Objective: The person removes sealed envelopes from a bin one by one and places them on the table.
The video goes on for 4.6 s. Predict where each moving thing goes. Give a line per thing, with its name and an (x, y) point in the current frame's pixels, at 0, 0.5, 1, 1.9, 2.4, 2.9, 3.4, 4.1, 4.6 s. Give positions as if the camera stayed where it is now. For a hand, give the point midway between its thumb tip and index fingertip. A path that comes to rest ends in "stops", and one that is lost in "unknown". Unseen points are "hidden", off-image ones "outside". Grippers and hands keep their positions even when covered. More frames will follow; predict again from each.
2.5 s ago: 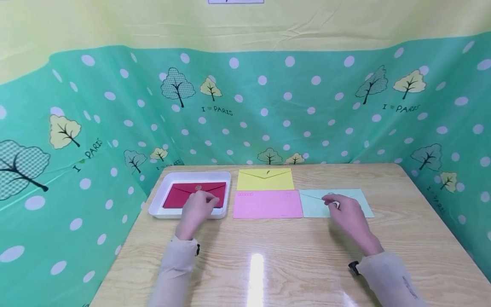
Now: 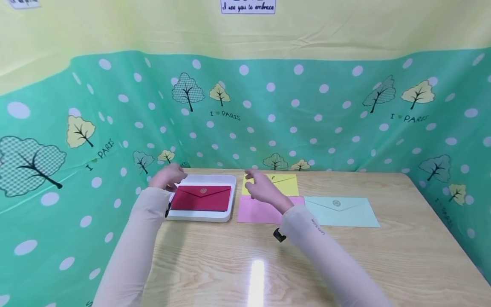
left hand: (180, 177) (180, 182) (178, 187) (181, 191) stops
right hand: (242, 177) (224, 185) (218, 193) (213, 202) (215, 197) (217, 195) (215, 197) (224, 198) (231, 197)

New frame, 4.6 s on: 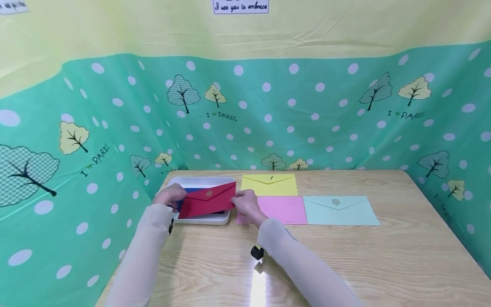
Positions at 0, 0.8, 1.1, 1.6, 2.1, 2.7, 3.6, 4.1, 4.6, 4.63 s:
red envelope with gold seal: (208, 200) (216, 196) (219, 195) (224, 196) (231, 196) (238, 196) (250, 197) (253, 199) (257, 202) (257, 202)
left hand: (179, 198) (177, 197) (178, 197) (183, 195) (187, 192) (197, 191) (220, 210) (224, 218) stops
right hand: (229, 199) (239, 197) (243, 196) (248, 197) (257, 197) (265, 198) (275, 202) (279, 203) (284, 207) (284, 207)

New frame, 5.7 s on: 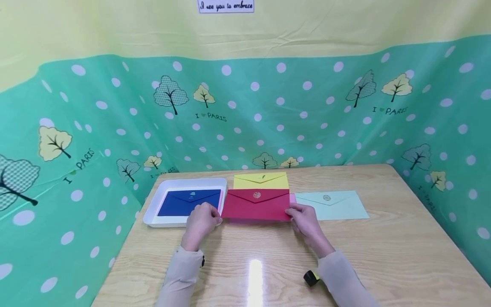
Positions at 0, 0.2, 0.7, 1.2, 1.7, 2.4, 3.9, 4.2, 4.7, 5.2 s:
red envelope with gold seal: (256, 205) (258, 205) (261, 209) (261, 216) (262, 224) (263, 231) (264, 240) stops
right hand: (285, 208) (287, 209) (291, 212) (292, 218) (294, 226) (295, 233) (296, 242) (296, 242) (295, 244) (296, 248)

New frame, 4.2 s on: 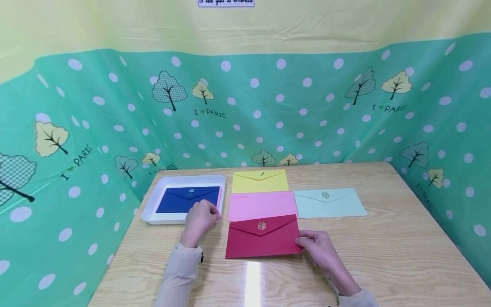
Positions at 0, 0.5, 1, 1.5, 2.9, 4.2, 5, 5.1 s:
right hand: (295, 239) (294, 241) (295, 245) (297, 242) (300, 243) (304, 241) (299, 264) (299, 264)

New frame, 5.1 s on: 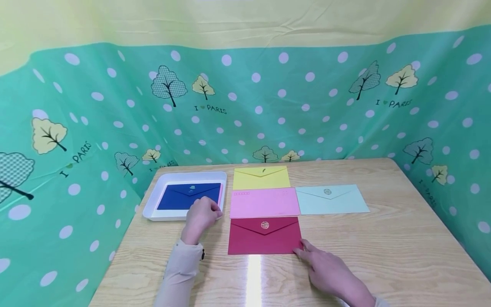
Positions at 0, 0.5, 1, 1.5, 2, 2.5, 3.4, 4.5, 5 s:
left hand: (218, 215) (218, 215) (218, 215) (217, 215) (218, 215) (218, 215) (218, 215) (216, 211) (208, 204)
right hand: (301, 261) (302, 261) (301, 261) (301, 261) (300, 260) (301, 260) (300, 260) (299, 256) (296, 244)

